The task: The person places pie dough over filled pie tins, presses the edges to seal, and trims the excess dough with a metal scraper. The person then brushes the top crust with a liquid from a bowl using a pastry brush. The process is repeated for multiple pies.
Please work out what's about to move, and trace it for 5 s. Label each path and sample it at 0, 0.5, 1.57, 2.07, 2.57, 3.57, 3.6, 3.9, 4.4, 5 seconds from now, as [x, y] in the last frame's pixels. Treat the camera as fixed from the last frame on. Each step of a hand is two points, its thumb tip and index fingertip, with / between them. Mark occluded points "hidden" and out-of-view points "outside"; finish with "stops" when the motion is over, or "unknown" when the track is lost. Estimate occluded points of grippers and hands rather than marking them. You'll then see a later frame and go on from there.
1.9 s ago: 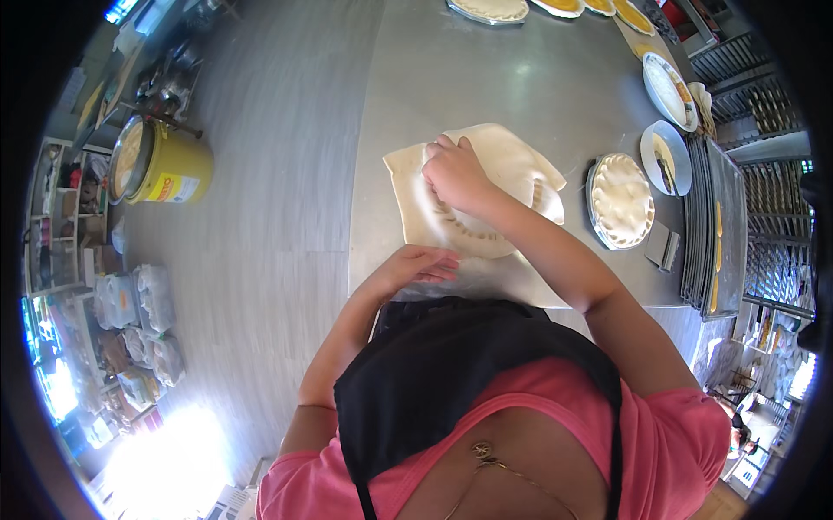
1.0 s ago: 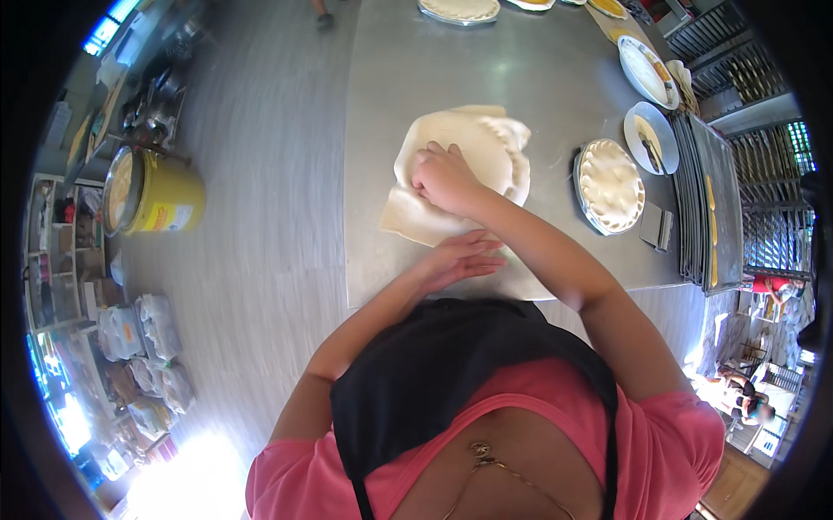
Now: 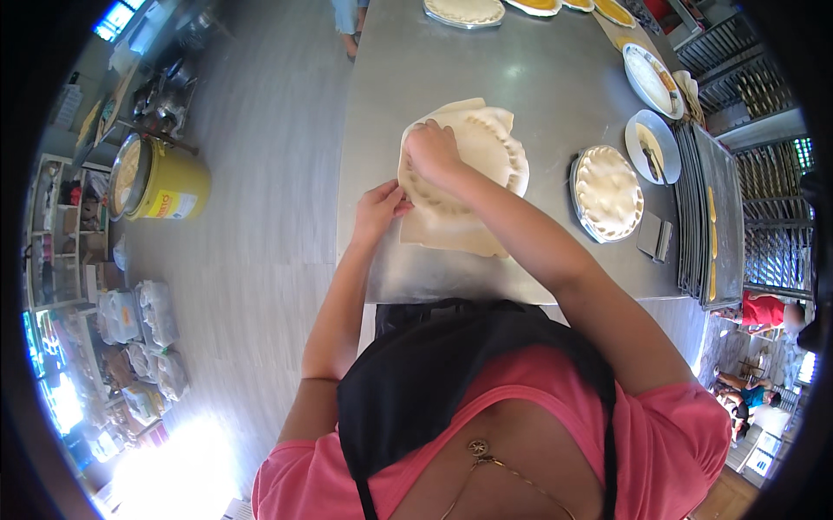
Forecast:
pie with crimped top crust: [462, 166] [488, 184] [481, 173] [482, 172] [484, 171] [468, 194] [473, 192] [497, 180] [459, 187] [480, 161]
left hand: [401, 187]/[405, 182] [455, 252]/[465, 245] [469, 245]/[479, 235] [468, 252]/[481, 249] [445, 219]/[459, 222] [418, 146]/[434, 156] [420, 147]/[436, 157] [409, 154]/[449, 145] unknown
right hand: [417, 158]/[416, 154] [457, 212]/[459, 214] [445, 200]/[448, 204] [446, 189]/[449, 194] [461, 160]/[463, 155] [530, 201]/[514, 211] [533, 197]/[514, 207] [580, 181]/[552, 168] [552, 163]/[514, 157] [583, 163]/[542, 145]

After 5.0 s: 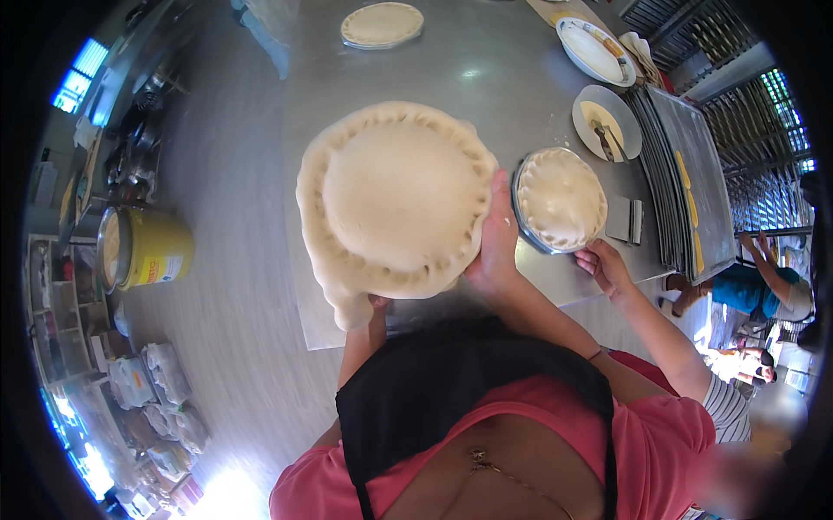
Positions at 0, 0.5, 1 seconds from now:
metal dough scraper: [626, 220] [626, 220] [604, 208]
right hand: [505, 173]/[461, 163] [543, 193]/[493, 185] [610, 212]/[614, 219]

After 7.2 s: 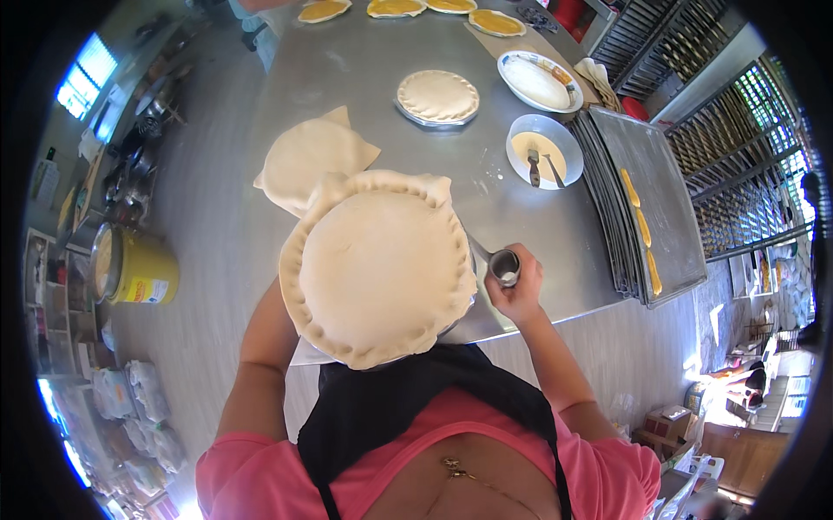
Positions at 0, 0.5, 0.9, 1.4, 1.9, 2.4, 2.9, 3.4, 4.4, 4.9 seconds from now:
pie with crimped top crust: hidden [394, 268] [390, 243] [373, 222] [369, 235] [363, 231] [364, 232] [365, 233] [371, 242] [370, 258]
metal dough scraper: [495, 261] [501, 253] [501, 253] [501, 253] [502, 250] [448, 276] [456, 268] [460, 262] [474, 262] [484, 279]
right hand: [486, 269]/[503, 245] [482, 254]/[450, 248] [471, 238]/[442, 227] [431, 275]/[426, 245] [504, 270]/[509, 252] [439, 274]/[453, 266] [445, 265]/[458, 258] [445, 263]/[460, 254] [463, 270]/[477, 262] [466, 280]/[481, 273]

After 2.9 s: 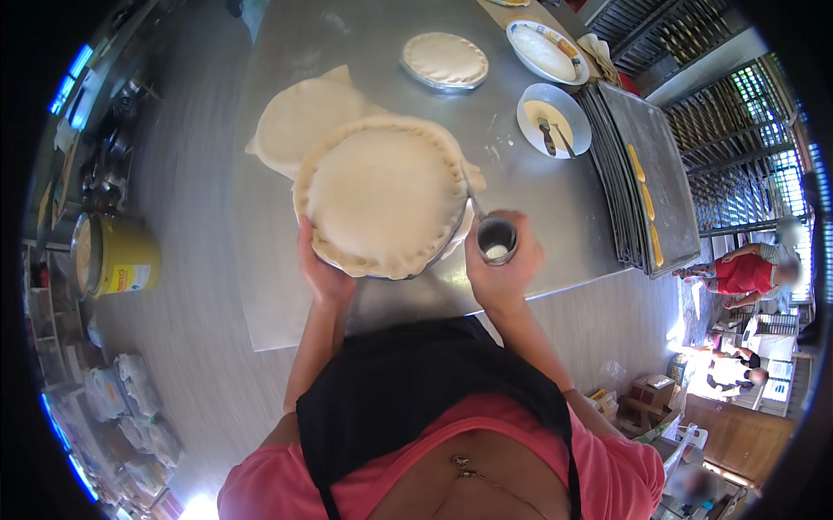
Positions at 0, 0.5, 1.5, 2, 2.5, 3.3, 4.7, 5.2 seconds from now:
pie with crimped top crust: [381, 196] [381, 197] [388, 207] [387, 224] [384, 241] [393, 245] [387, 199] [390, 208]
metal dough scraper: [492, 234] [496, 228] [514, 229] [524, 247] [530, 255] [507, 208] [520, 236] [503, 229]
left hand: [300, 220]/[327, 191] [295, 207]/[325, 183] [294, 184]/[332, 172] [310, 170]/[341, 165] [328, 155]/[359, 159] [368, 154]/[388, 168] [298, 196]/[339, 177] [300, 198]/[340, 181]
right hand: [474, 231]/[490, 224] [475, 229]/[493, 220] [496, 236]/[514, 229] [499, 247]/[517, 240] [503, 238]/[522, 233] [501, 219]/[513, 201] [510, 238]/[521, 226] [494, 230]/[510, 226]

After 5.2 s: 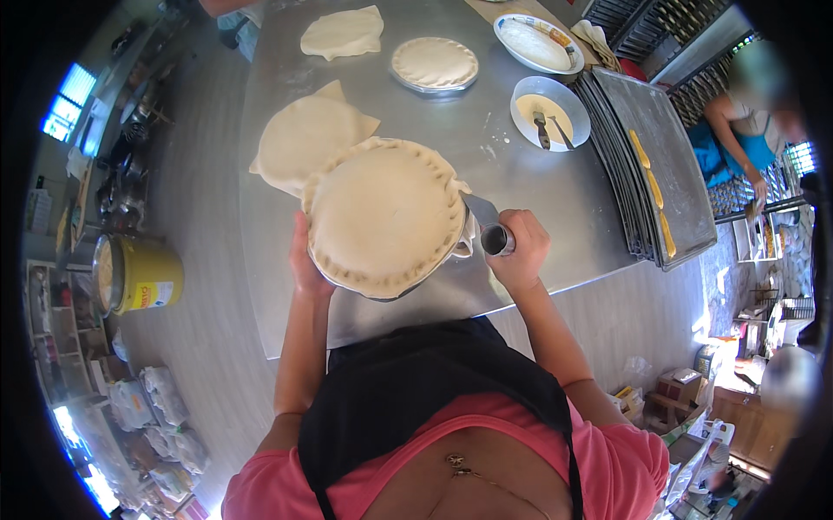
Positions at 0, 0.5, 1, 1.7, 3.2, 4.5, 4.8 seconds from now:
pie with crimped top crust: [384, 217] [391, 226] [400, 244] [389, 249] [531, 210] [461, 177] [459, 172]
metal dough scraper: [491, 230] [490, 227] [497, 228] [545, 221] [562, 288] [505, 230] [512, 199]
left hand: [296, 214]/[335, 195] [309, 215]/[341, 201] [321, 217]/[352, 207] [305, 227]/[344, 217] [482, 180]/[493, 185] [403, 210]/[401, 195] [418, 188]/[405, 178]
right hand: [486, 232]/[500, 227] [484, 227]/[497, 223] [485, 226]/[502, 219] [544, 208]/[560, 200] [573, 288]/[583, 285] [514, 227]/[520, 210] [526, 194]/[522, 175]

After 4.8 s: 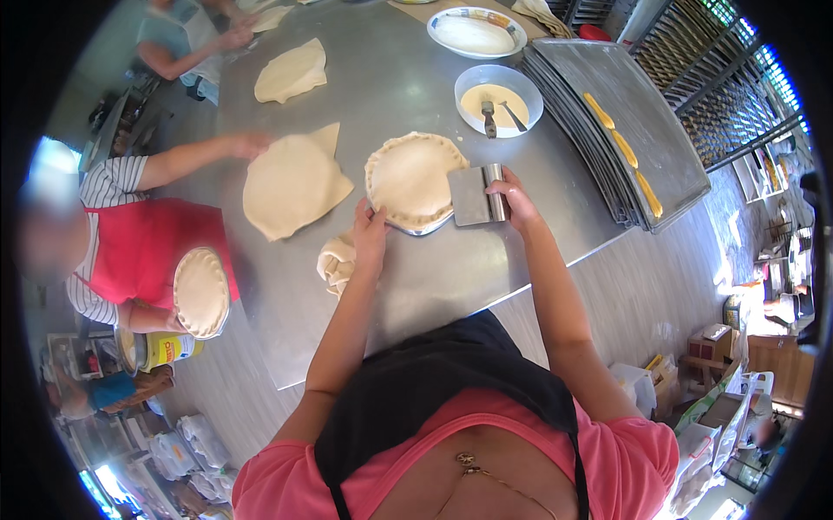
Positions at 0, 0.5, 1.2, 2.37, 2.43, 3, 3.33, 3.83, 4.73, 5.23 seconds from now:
pie with crimped top crust: [415, 182] [439, 191] [314, 163] [293, 171] stops
metal dough scraper: [478, 195] [488, 204] [356, 189] [441, 277] [428, 277] [431, 222] [463, 311] [471, 332] [587, 236] [581, 182]
pie draped with untrimmed dough: [293, 183] [293, 183] [293, 183] [295, 314] [293, 316] [331, 305] [364, 296] [404, 264] [465, 199] [484, 192]
clump of dough trimmings: [338, 264] [338, 264] [353, 251] [403, 185] stops
left hand: [381, 207]/[370, 199] [388, 232]/[378, 219] [378, 277]/[364, 250] [288, 294]/[271, 275] [252, 300]/[238, 291] [281, 272]/[283, 271] [332, 241]/[334, 239] [429, 196]/[428, 201] [485, 127]/[475, 140] [410, 179]/[406, 166]
right hand: [489, 188]/[485, 168] [496, 201]/[493, 182] [357, 183]/[352, 162] [454, 274]/[469, 249] [430, 274]/[446, 248] [430, 216]/[452, 191] [470, 306]/[480, 285] [479, 330]/[485, 311] [589, 233]/[602, 216] [540, 210]/[537, 197]

